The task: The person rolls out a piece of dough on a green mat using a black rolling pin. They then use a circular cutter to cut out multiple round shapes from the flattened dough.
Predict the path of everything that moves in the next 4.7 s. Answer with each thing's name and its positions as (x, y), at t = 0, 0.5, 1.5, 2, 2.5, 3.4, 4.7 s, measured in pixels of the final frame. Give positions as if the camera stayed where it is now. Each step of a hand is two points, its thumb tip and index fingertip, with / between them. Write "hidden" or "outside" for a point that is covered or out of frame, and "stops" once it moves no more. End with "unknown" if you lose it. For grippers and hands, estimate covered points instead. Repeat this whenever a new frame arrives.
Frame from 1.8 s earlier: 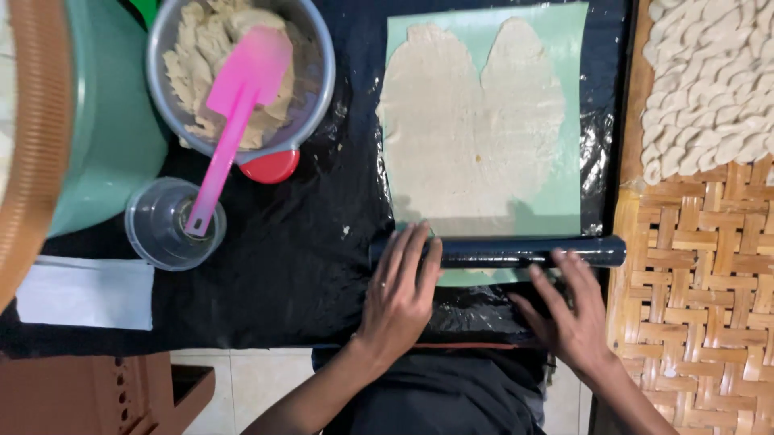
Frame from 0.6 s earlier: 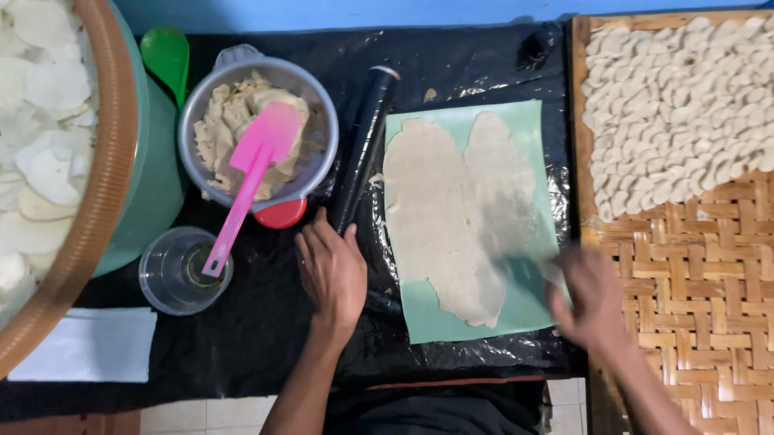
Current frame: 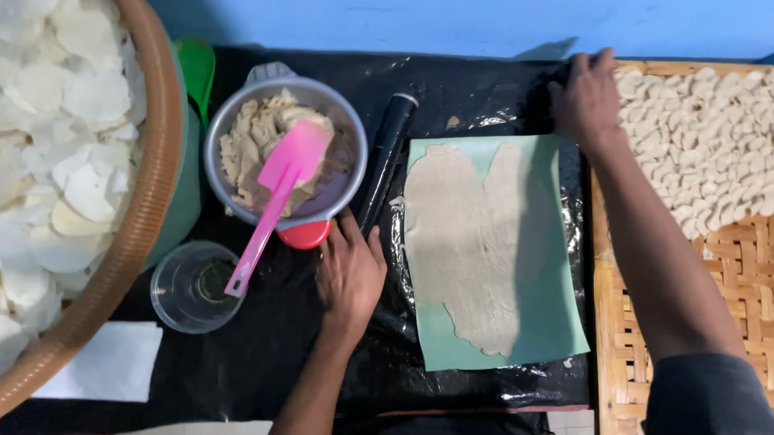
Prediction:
small dark circular cutter: (560, 85) (428, 179) (420, 174) (453, 156) (445, 154) (464, 180) (482, 173)
right hand: (551, 87)/(576, 58) (423, 189)/(446, 168) (405, 186)/(426, 163) (438, 169)/(463, 142) (429, 158)/(455, 141) (451, 193)/(475, 167) (468, 186)/(491, 162)

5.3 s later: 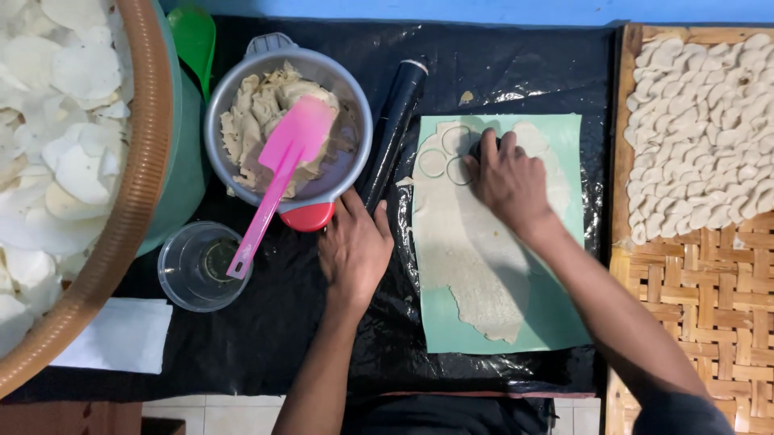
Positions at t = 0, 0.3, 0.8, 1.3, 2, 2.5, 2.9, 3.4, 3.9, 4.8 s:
small dark circular cutter: (483, 151) (470, 168) (428, 182) (429, 183) (427, 208) (429, 211) (463, 193) (457, 196) (493, 184) (484, 179)
right hand: (463, 162)/(489, 144) (455, 179)/(481, 159) (410, 190)/(437, 168) (419, 189)/(443, 169) (412, 220)/(439, 199) (416, 225)/(437, 200) (446, 204)/(471, 180) (442, 206)/(465, 190) (473, 196)/(501, 174) (464, 187)/(492, 172)

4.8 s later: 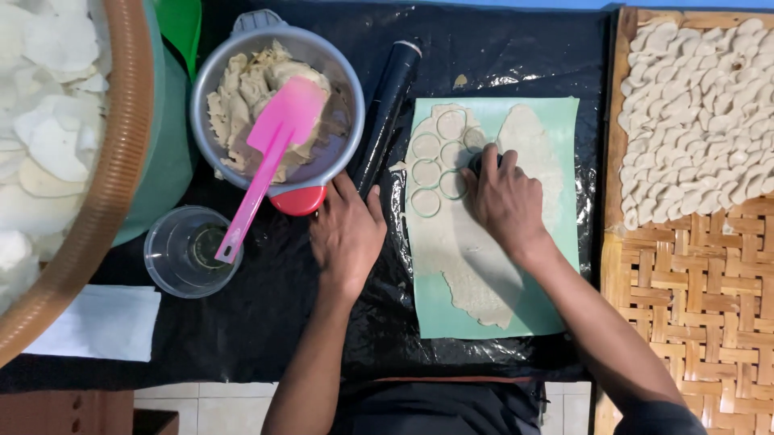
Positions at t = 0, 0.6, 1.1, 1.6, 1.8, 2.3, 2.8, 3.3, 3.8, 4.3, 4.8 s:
small dark circular cutter: (483, 166) (511, 148) (507, 147) (536, 136) (525, 128) (520, 130) (567, 135) (540, 150) (536, 152) (562, 175) (548, 183)
right hand: (462, 174)/(491, 158) (494, 158)/(523, 139) (488, 153)/(518, 142) (516, 142)/(548, 125) (509, 137)/(538, 121) (500, 135)/(528, 125) (549, 136)/(580, 132) (520, 154)/(551, 148) (520, 152)/(548, 147) (547, 180)/(575, 165) (534, 183)/(561, 180)

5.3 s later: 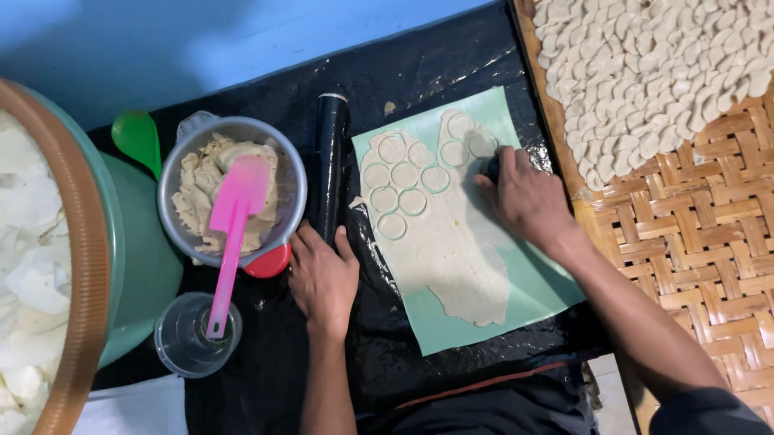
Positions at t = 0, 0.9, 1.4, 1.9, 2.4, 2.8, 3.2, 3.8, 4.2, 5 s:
small dark circular cutter: (496, 169) (472, 168) (459, 186) (457, 192) (439, 202) (436, 203) (494, 196) (487, 193) (488, 191) (474, 211)
right hand: (477, 177)/(505, 161) (459, 177)/(485, 158) (442, 196)/(470, 179) (444, 200)/(468, 178) (421, 212)/(450, 193) (421, 215)/(445, 193) (473, 206)/(501, 185) (476, 201)/(501, 182) (473, 202)/(500, 186) (463, 219)/(486, 202)

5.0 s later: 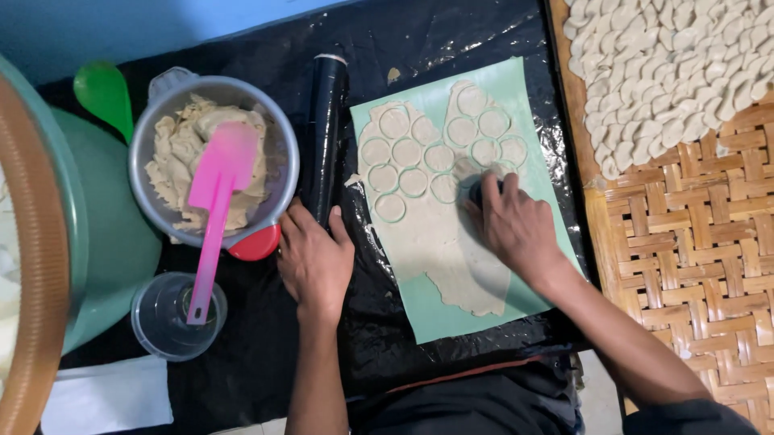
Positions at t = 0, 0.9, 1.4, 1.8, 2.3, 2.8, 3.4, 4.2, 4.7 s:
small dark circular cutter: (481, 193) (555, 200) (522, 191) (547, 183) (512, 180) (511, 179) (425, 174) (431, 175) (398, 191)
green mat: (461, 198) (461, 198) (459, 171) stops
flattened dough sheet: (449, 193) (449, 193) (449, 166) stops
left hand: (337, 210)/(293, 198) (416, 316)/(390, 290) (431, 312)/(413, 306) (424, 304)/(404, 295) stops
right hand: (469, 202)/(495, 185) (544, 202)/(572, 183) (505, 197)/(535, 174) (527, 190)/(565, 165) (491, 188)/(524, 174) (486, 188)/(519, 173) (406, 182)/(434, 163) (412, 184)/(437, 165) (380, 206)/(404, 181)

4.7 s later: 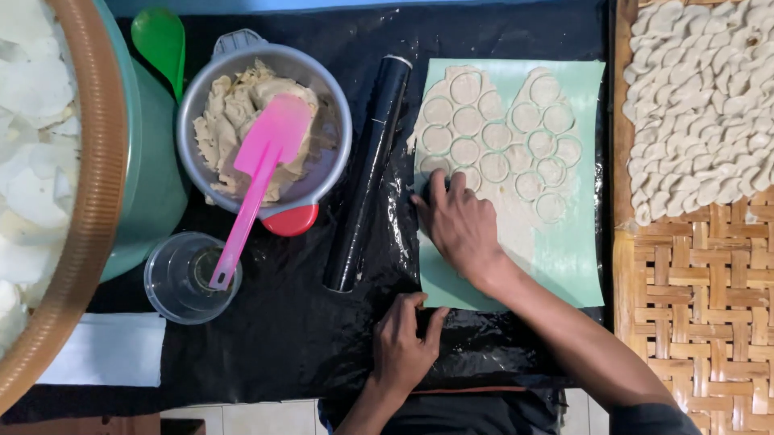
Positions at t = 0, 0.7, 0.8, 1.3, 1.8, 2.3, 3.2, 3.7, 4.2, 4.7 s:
small dark circular cutter: (434, 191) (445, 221) (438, 222) (438, 218) (473, 209) (463, 208) (505, 193) (498, 192) (496, 192) (468, 237)
right hand: (414, 203)/(441, 183) (430, 229)/(457, 208) (426, 237)/(450, 211) (418, 234)/(443, 206) (458, 219)/(482, 193) (450, 216)/(478, 195) (486, 199)/(515, 179) (478, 201)/(507, 182) (480, 198)/(509, 182) (458, 248)/(479, 225)

